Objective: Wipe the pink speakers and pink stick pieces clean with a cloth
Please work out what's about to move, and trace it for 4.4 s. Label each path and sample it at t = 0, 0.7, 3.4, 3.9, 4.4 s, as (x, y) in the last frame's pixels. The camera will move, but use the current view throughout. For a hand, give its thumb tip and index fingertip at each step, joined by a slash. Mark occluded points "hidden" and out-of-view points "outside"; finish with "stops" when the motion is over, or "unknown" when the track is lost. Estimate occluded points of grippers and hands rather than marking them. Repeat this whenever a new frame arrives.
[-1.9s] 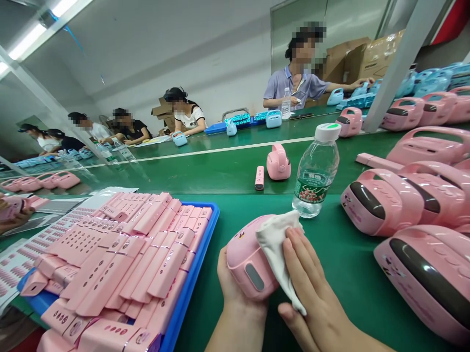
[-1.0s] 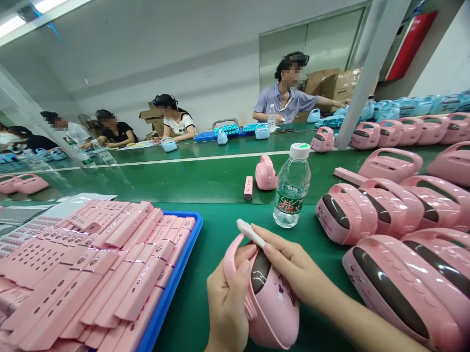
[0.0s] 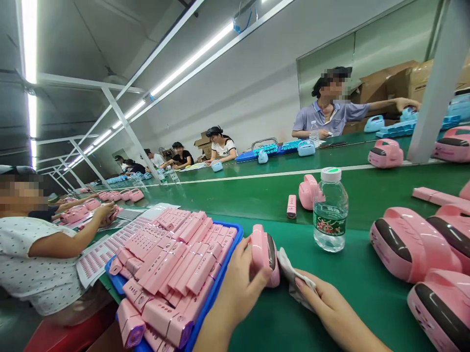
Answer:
white cloth: (292, 276) (300, 280) (285, 292) (293, 288) (304, 308)
pink stick piece: hidden (218, 264) hidden hidden (254, 243)
left hand: (263, 264)/(257, 240) (222, 268)/(216, 253) unknown
right hand: (293, 279)/(280, 273) (301, 262)/(287, 265) outside/(256, 319) (319, 340)/(292, 307) (292, 300)/(315, 323)

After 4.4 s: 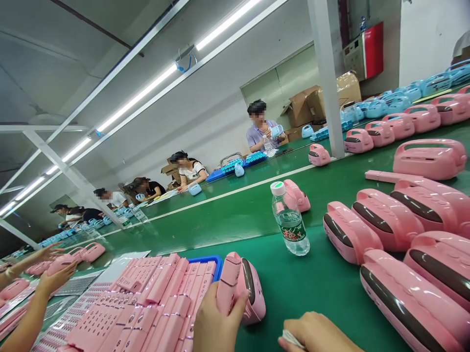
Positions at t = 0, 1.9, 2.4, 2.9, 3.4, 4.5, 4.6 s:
white cloth: (292, 339) hidden (294, 329) (296, 333) outside (305, 347) (304, 338)
pink stick piece: (228, 284) (236, 224) stops
pink stick piece: hidden hidden hidden (202, 263) hidden (242, 287) (247, 280)
left hand: (246, 287)/(233, 294) (183, 249)/(178, 247) (168, 275)/(161, 274) (204, 262)/(204, 261) (261, 281)/(261, 289) (238, 273)/(228, 296) (243, 271)/(238, 297)

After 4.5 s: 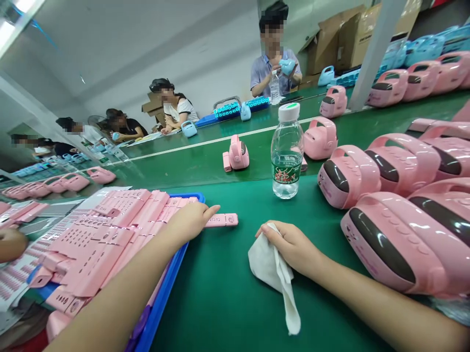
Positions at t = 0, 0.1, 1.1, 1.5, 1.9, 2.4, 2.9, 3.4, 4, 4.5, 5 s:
white cloth: (272, 266) (273, 260) (254, 213) (257, 205) (282, 208) (245, 222) (279, 211) (233, 254) (252, 235) stops
pink stick piece: (219, 220) (225, 214) (256, 233) (258, 241) (248, 226) (254, 242) (252, 231) (241, 224) (223, 212) stops
left hand: (216, 209)/(204, 226) (222, 206)/(214, 228) (230, 207)/(266, 214) (226, 214)/(274, 221) (234, 203)/(264, 214) (252, 215)/(263, 227) (240, 210)/(263, 224) (228, 205)/(246, 228) (222, 225)/(219, 208) (146, 255)/(141, 252) (174, 243)/(180, 229)
right hand: (261, 225)/(260, 243) (264, 219)/(262, 233) (263, 238)/(248, 216) (265, 242)/(249, 217) (296, 212)/(292, 194) (259, 252)/(241, 231) (289, 211)/(280, 195) (249, 290)/(229, 259) (258, 237)/(249, 226) (255, 243)/(247, 230) (256, 238)/(245, 229)

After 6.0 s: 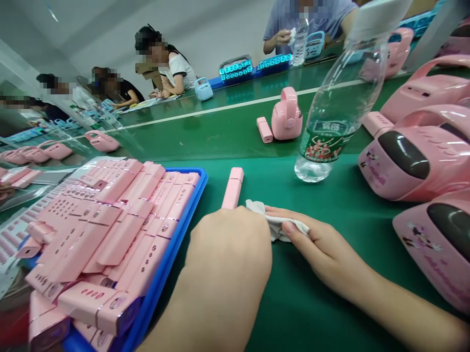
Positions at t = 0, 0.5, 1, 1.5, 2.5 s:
white cloth: (275, 221) (274, 229) (297, 227) (305, 209) (292, 206)
pink stick piece: (233, 267) (235, 269) (242, 293) (255, 225) hidden
right hand: (281, 223)/(261, 208) (286, 223)/(266, 215) (314, 200)/(289, 209) (332, 189)/(293, 186) (297, 243)/(276, 199)

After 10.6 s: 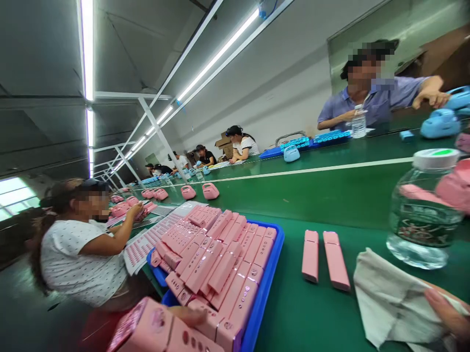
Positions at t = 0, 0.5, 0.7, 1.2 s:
white cloth: hidden (412, 278) (375, 274) (365, 298)
pink stick piece: hidden (370, 305) (368, 297) (362, 280)

